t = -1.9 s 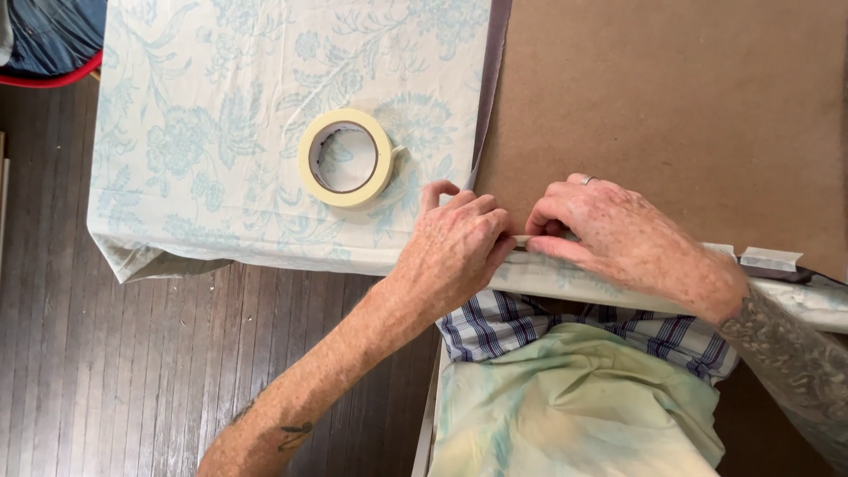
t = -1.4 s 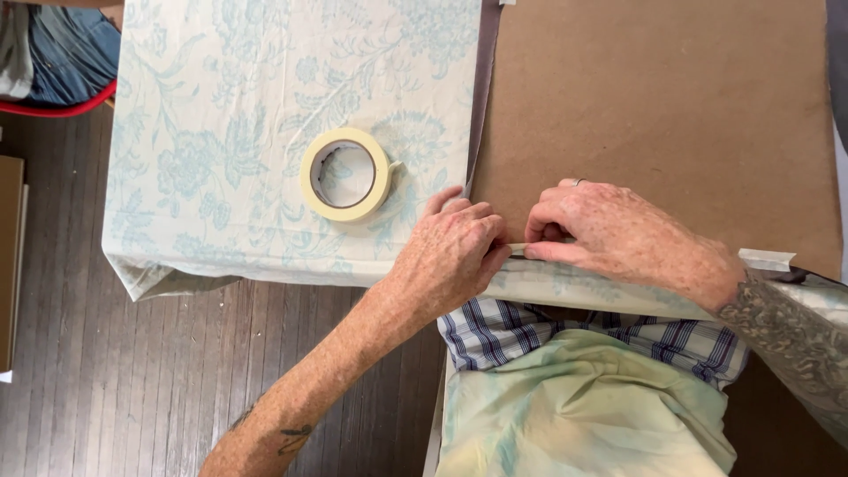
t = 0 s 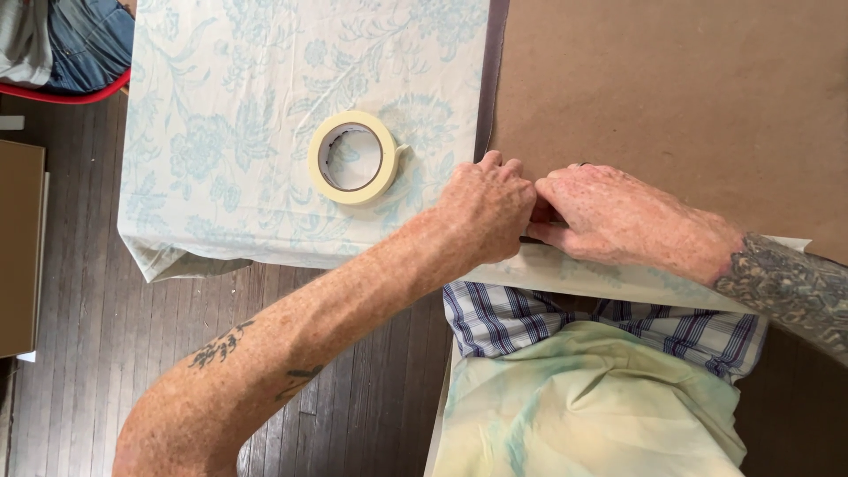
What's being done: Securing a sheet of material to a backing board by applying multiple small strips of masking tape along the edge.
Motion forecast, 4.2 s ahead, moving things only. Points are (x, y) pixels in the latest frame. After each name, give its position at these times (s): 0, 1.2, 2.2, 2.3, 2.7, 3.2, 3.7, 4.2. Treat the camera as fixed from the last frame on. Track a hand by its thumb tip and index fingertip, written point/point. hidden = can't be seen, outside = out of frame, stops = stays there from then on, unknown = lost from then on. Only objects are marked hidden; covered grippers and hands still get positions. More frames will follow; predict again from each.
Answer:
left hand: (506, 231)/(506, 209) (517, 227)/(515, 199) (521, 244)/(496, 190) (522, 243)/(496, 192) (529, 175)/(499, 174) (474, 173)/(465, 187) (395, 190)/(376, 160) (406, 191)/(396, 158)
right hand: (536, 233)/(561, 233) (518, 239)/(546, 237) (537, 238)/(553, 221) (540, 240)/(557, 221) (579, 253)/(588, 254) (668, 290)/(668, 293) (565, 238)/(553, 210) (407, 159)/(399, 137)

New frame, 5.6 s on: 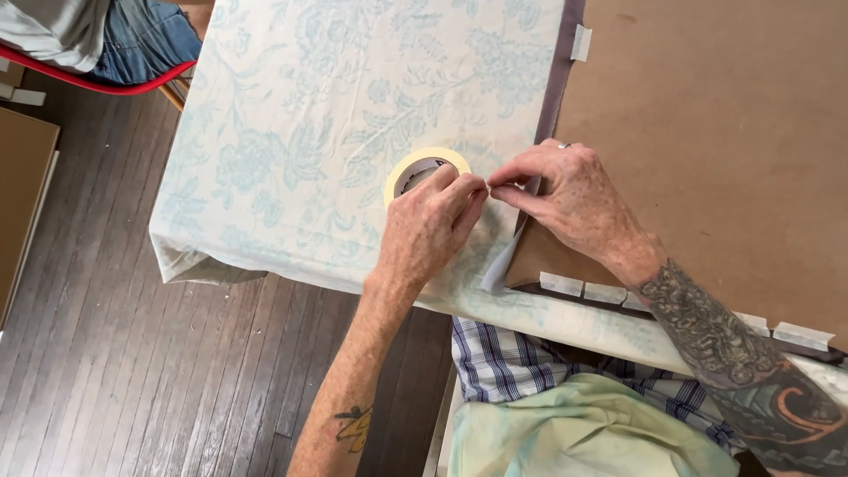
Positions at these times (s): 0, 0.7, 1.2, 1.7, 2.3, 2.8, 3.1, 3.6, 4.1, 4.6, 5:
roll of masking tape: (427, 186) (426, 184) (434, 178) (381, 183) (389, 192) stops
small strip of masking tape: hidden (495, 185) hidden hidden hidden (529, 282) (523, 286) (521, 286) (520, 284) (514, 282) (513, 281)
left hand: (483, 195)/(482, 191) (475, 194)/(477, 185) (468, 184)/(470, 180) (425, 181)/(422, 178) (509, 310)/(500, 281) (506, 287)/(500, 285) (506, 286)/(501, 287) (504, 282)/(501, 288) (501, 281)/(501, 289) (503, 282)/(500, 288) (511, 290)/(502, 287)
right hand: (491, 191)/(488, 187) (484, 195)/(481, 179) (477, 180)/(476, 175) (513, 247)/(517, 235) (567, 289)/(557, 282) (527, 278)/(531, 272) (520, 280)/(534, 283) stops

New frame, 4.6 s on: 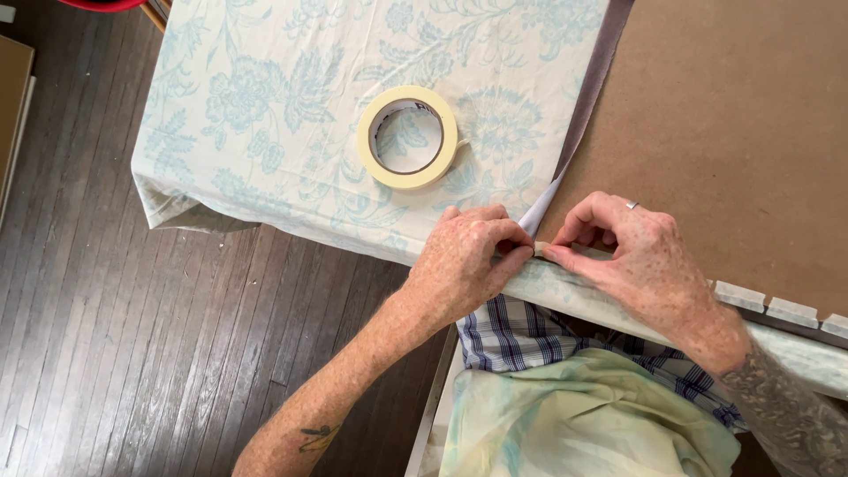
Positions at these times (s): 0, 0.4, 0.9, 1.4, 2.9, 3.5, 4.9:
small strip of masking tape: (543, 249) (543, 248) (553, 254) (557, 254) (558, 256) (553, 253) (561, 259)
left hand: (531, 248)/(525, 255) (540, 258)/(529, 254) (532, 254)/(527, 256) (542, 258)/(535, 253) (542, 252)/(533, 251) (554, 250)/(530, 251) (544, 250)/(536, 254)
right hand: (547, 251)/(568, 244) (551, 249)/(565, 246) (586, 263)/(557, 242) (564, 273)/(554, 239) (562, 274)/(558, 250) (564, 260)/(570, 262) (577, 244)/(573, 248)

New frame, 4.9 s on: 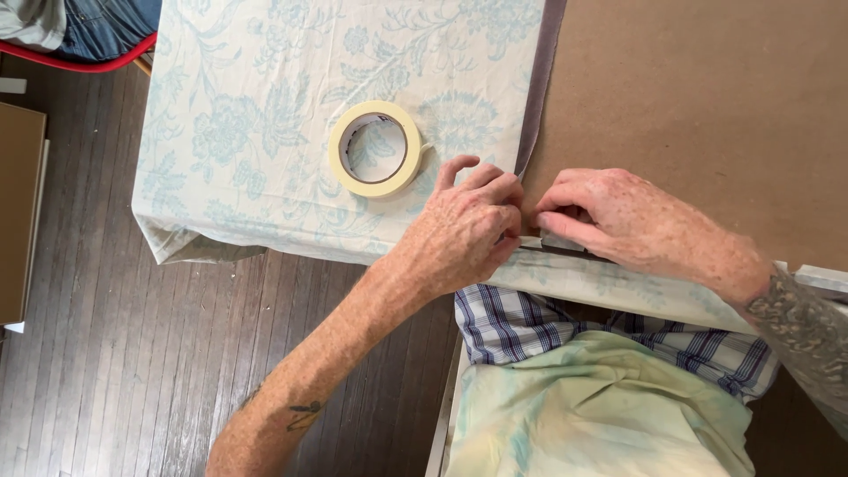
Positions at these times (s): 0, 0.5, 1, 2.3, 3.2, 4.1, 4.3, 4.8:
left hand: (514, 234)/(507, 240) (511, 230)/(505, 236) (507, 231)/(502, 241) (512, 237)/(505, 215) (510, 234)/(503, 210) (513, 244)/(493, 187) (514, 247)/(487, 193) (510, 242)/(486, 194)
right hand: (542, 224)/(542, 230) (532, 240)/(548, 242) (527, 241)/(551, 237) (522, 244)/(547, 242) (524, 245)/(544, 235) (537, 243)/(560, 230) (557, 237)/(564, 229) (535, 251)/(554, 244)

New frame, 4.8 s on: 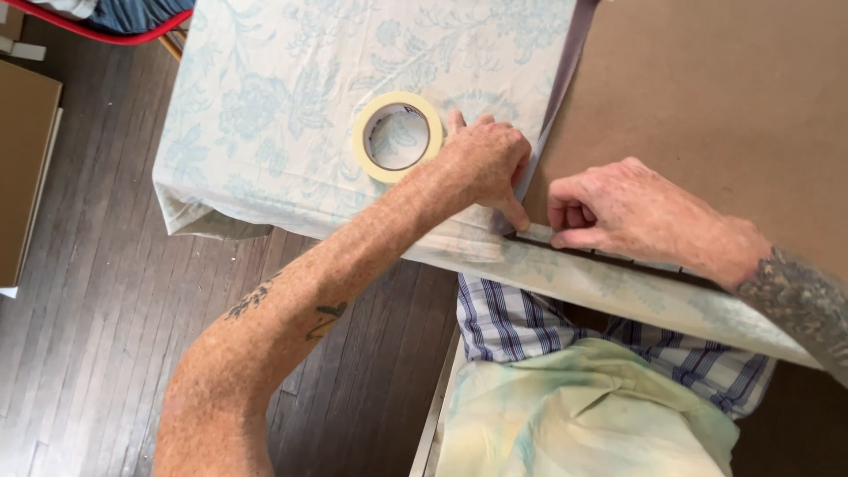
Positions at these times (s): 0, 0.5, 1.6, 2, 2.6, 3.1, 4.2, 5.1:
roll of masking tape: (398, 136) (398, 136) (398, 136) (398, 136) (398, 136) (398, 136) (415, 155) (431, 152)
left hand: (524, 237)/(504, 189) (576, 300)/(536, 259) (579, 292)/(540, 245) (576, 293)/(539, 238) (584, 308)/(565, 253) (566, 288)/(546, 251) (448, 192)/(451, 148) (484, 165)/(493, 153)
right hand: (550, 245)/(569, 239) (534, 231)/(525, 227) (539, 225)/(531, 216) (688, 273)/(674, 254) (648, 289)/(639, 279) (558, 235)/(576, 245) (466, 162)/(456, 132) (494, 164)/(493, 147)

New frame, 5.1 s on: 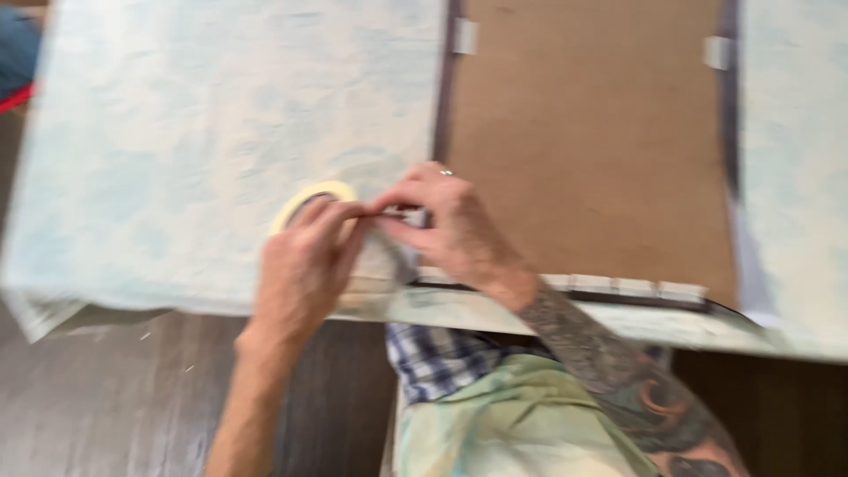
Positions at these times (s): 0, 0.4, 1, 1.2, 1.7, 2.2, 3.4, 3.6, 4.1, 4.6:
roll of masking tape: (315, 219) (325, 215) (315, 220) (317, 219) (299, 209) (407, 208) (456, 199) stops
small strip of masking tape: hidden (393, 209) hidden hidden hidden hidden (753, 275) (755, 286) hidden hidden
left hand: (369, 224)/(375, 212) (375, 221)/(379, 209) (369, 212)/(372, 205) (367, 211)/(373, 208) (355, 207)/(360, 194) (412, 223)/(385, 179) (721, 308)/(743, 277) (720, 303)/(747, 285) (736, 319)/(755, 308) (740, 325)/(750, 315)
right hand: (377, 223)/(371, 209) (388, 229)/(383, 195) (373, 216)/(370, 204) (371, 214)/(370, 205) (398, 275)/(400, 270) (762, 390)/(764, 370) (769, 309)/(775, 299) (772, 302)/(773, 286) (771, 297)/(777, 290) (765, 299)/(765, 284)

